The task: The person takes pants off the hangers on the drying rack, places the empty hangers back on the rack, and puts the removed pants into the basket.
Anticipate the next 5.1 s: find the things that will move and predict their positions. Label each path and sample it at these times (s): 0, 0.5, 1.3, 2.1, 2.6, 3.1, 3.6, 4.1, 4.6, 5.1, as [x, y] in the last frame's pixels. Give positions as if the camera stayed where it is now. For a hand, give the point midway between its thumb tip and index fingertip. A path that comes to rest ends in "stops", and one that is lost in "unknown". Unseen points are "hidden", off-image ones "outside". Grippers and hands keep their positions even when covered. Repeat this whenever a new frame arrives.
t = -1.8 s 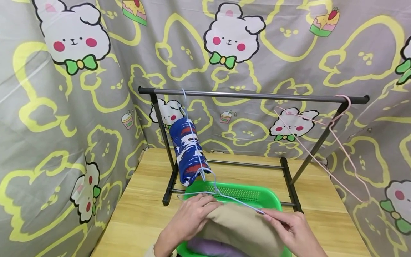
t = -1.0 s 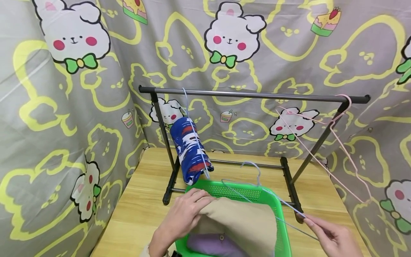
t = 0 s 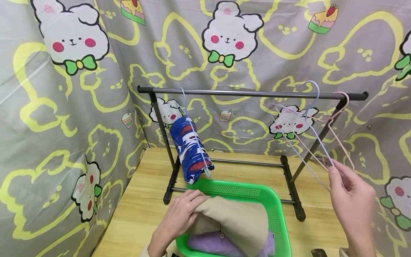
beige pants: [234, 221] [237, 218] [235, 220] [230, 219] [229, 220] [230, 218] [229, 199] [226, 204] [227, 215] [226, 223]
light blue wire hanger: [306, 133] [293, 135] stops
left hand: [206, 204] [209, 204] [207, 205] [212, 204] [216, 207] [220, 212] [214, 199] [212, 207] [214, 217] [210, 222]
right hand: [334, 165] [314, 162] [319, 171] [244, 215] [245, 218] [250, 215] [245, 203] [239, 212] [239, 229] [241, 234]

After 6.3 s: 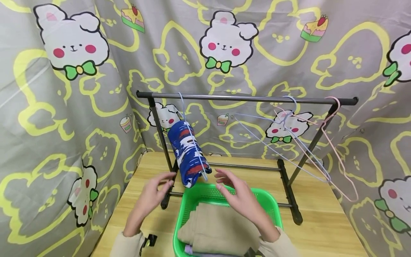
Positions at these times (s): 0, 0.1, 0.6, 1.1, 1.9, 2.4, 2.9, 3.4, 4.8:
blue, white and red patterned pants: [188, 153] [188, 153] [188, 153] [187, 157] [192, 160] [201, 157] [211, 179] [220, 193] [230, 214]
light blue wire hanger: [191, 136] [191, 136] [191, 136] [189, 136] [195, 131] [204, 127] [209, 144] [215, 157] [213, 180]
left hand: [174, 180] [168, 169] [157, 135] [160, 134] [160, 134] [160, 134] [162, 141] [188, 163] [210, 200]
right hand: [216, 179] [213, 174] [197, 163] [194, 163] [205, 155] [221, 158] [238, 178] [251, 193] [266, 208]

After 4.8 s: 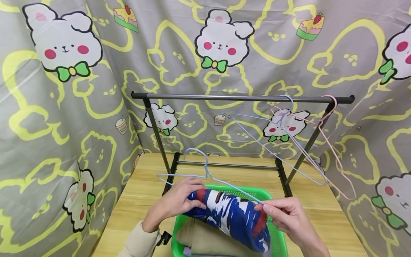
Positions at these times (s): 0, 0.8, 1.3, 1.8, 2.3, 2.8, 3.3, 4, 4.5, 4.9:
blue, white and red patterned pants: [228, 216] [229, 215] [230, 215] [229, 215] [227, 211] [221, 205] [221, 211] [222, 213] [224, 213] [225, 213]
light blue wire hanger: [211, 181] [207, 183] [209, 180] [215, 179] [218, 176] [253, 159] [258, 132] [251, 138] stops
left hand: [208, 202] [207, 197] [208, 199] [208, 200] [204, 198] [198, 194] [200, 200] [201, 202] [202, 202] [205, 201]
right hand: [264, 209] [256, 201] [252, 197] [257, 196] [256, 193] [283, 183] [291, 160] [277, 164] [271, 177] [243, 199]

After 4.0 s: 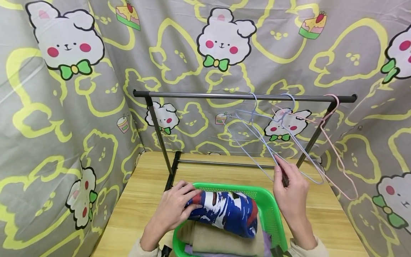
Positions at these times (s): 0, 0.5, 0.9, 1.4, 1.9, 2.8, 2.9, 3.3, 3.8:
left hand: [202, 200] [204, 201] [207, 200] [214, 204] [217, 204] [212, 208] [213, 212] [213, 217] unknown
right hand: [278, 163] [272, 175] [244, 198] [238, 214] [244, 208] [240, 212] [240, 217] [238, 220] unknown

